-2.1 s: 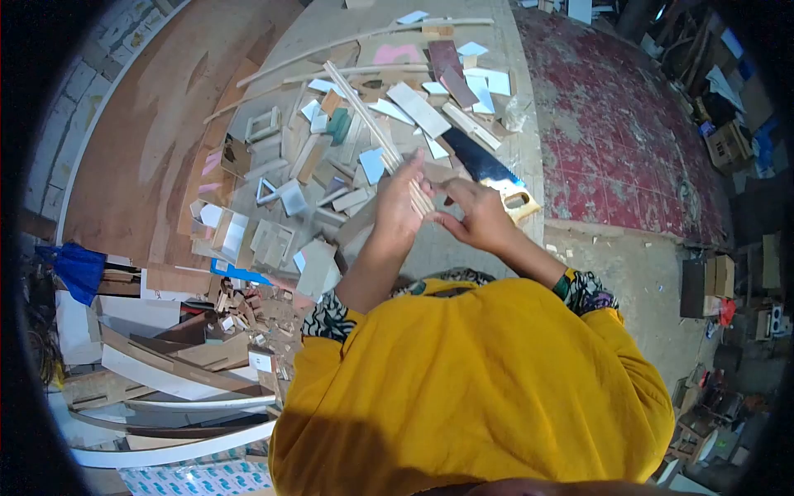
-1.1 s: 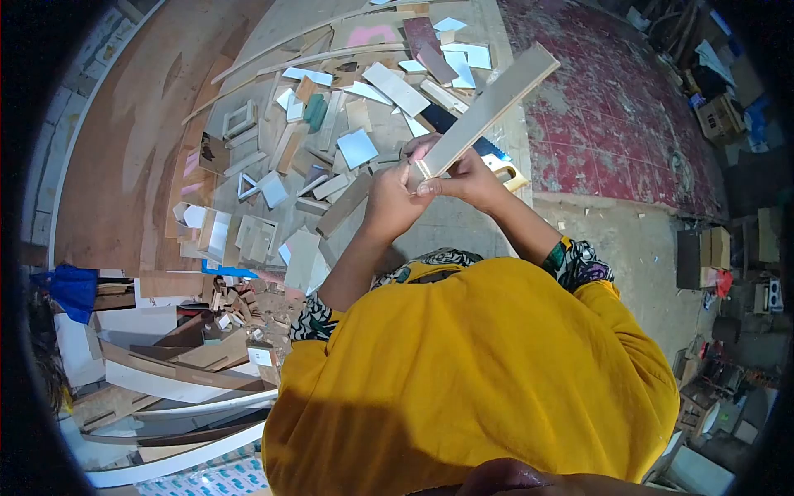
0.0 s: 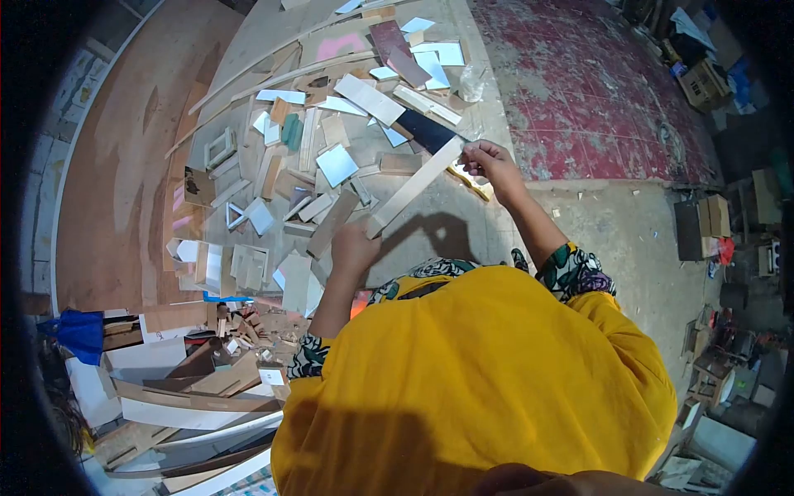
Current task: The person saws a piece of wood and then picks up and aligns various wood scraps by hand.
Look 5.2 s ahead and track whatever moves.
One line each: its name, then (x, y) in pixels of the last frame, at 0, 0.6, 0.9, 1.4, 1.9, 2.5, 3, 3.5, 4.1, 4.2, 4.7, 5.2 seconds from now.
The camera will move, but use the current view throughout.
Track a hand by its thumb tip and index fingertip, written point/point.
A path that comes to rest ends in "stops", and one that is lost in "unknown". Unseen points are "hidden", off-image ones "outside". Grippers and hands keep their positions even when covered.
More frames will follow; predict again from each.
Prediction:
bundle of long plywood strips: (417, 185) (434, 186) (451, 199) (473, 213) (420, 208) (417, 209) (417, 210) (411, 210) (412, 218) (414, 215) (426, 198) (453, 182)
left hand: (378, 233)/(375, 221) (384, 233)/(379, 229) (396, 242)/(389, 204) (412, 241)/(410, 192) (392, 229)/(380, 170) (409, 222)/(398, 197) (411, 222)/(398, 200) (394, 205)/(392, 196) (398, 214)/(396, 208) (401, 211)/(399, 204) (399, 208)/(404, 181) (406, 227)/(403, 206)
right hand: (467, 151)/(465, 155) (408, 224)/(395, 201) (413, 241)/(404, 222) (427, 246)/(425, 230) (428, 226)/(428, 208) (429, 230)/(425, 215) (430, 231)/(426, 215) (421, 227)/(413, 209) (421, 236)/(413, 225) (423, 234)/(416, 223) (434, 214)/(431, 187) (447, 199)/(436, 181)

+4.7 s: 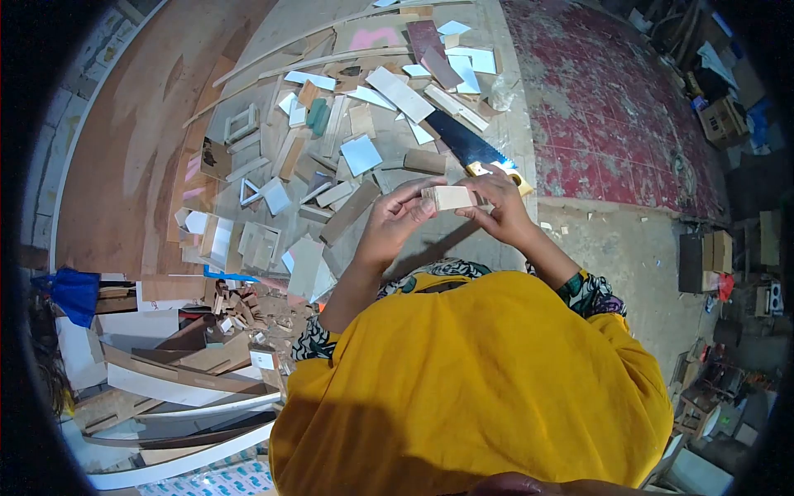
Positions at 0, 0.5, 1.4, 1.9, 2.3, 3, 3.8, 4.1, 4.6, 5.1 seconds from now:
bundle of long plywood strips: (457, 197) (483, 185) (455, 205) (451, 190) (455, 187) (457, 182) (464, 178) (466, 178) (466, 181) (471, 184)
left hand: (433, 203)/(438, 178) (433, 223)/(432, 203) (442, 217)/(435, 190) (440, 190)/(435, 169) (442, 180)/(433, 161) (446, 168)/(440, 152) (455, 166)/(447, 145) (455, 166)/(451, 149) (455, 170)/(452, 152) (464, 179)/(455, 157)
right hand: (460, 214)/(461, 187) (475, 201)/(468, 182) (457, 226)/(459, 204) (454, 212)/(453, 194) (455, 208)/(453, 192) (454, 201)/(453, 185) (462, 197)/(458, 183) stops

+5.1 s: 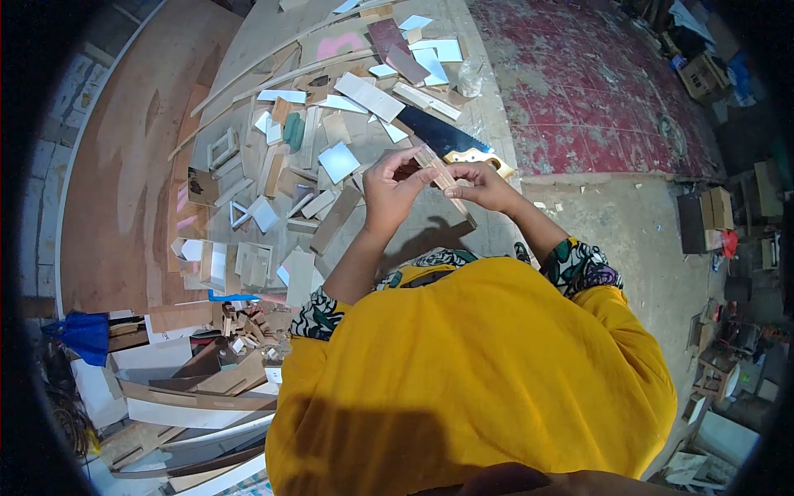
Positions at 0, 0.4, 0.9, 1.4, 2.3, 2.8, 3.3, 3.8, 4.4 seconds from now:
bundle of long plywood strips: (440, 175) (437, 174) (436, 195) (412, 180) (415, 195) (427, 207) (431, 219) (439, 229) (428, 217)
left hand: (432, 171)/(421, 150) (428, 169)/(417, 149) (424, 179)/(428, 150) (344, 145)/(354, 133) (363, 173)/(378, 143) (400, 209)/(410, 168) (428, 235)/(434, 199) (441, 251)/(448, 215) (432, 233)/(437, 187)

